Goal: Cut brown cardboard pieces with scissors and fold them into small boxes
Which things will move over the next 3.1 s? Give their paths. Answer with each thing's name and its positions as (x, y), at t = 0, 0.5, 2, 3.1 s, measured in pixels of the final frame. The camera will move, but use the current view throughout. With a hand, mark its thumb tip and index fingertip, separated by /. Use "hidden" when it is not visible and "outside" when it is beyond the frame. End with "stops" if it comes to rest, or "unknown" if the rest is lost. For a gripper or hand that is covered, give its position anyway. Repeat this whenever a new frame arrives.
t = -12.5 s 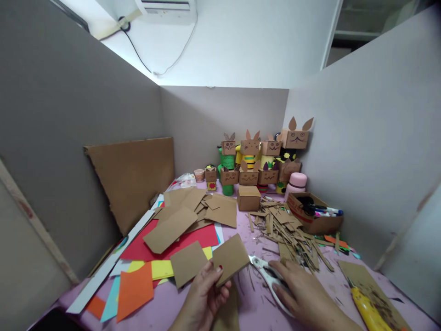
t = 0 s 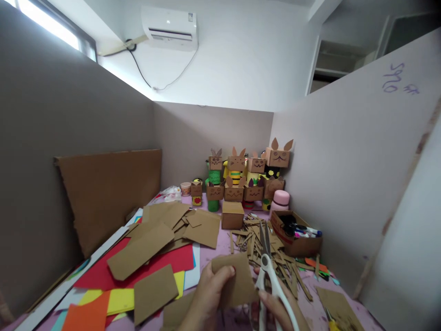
square brown cardboard piece: (235, 281) (243, 271) (230, 260) (251, 283)
white-handled scissors: (267, 268) (271, 268) (259, 275) (276, 266)
left hand: (234, 269)/(235, 262) (243, 272)/(241, 256) (227, 257)/(220, 241) (231, 285)/(243, 304)
right hand: (261, 289)/(254, 274) (259, 286)/(259, 269) (250, 295)/(247, 282) (275, 286)/(269, 276)

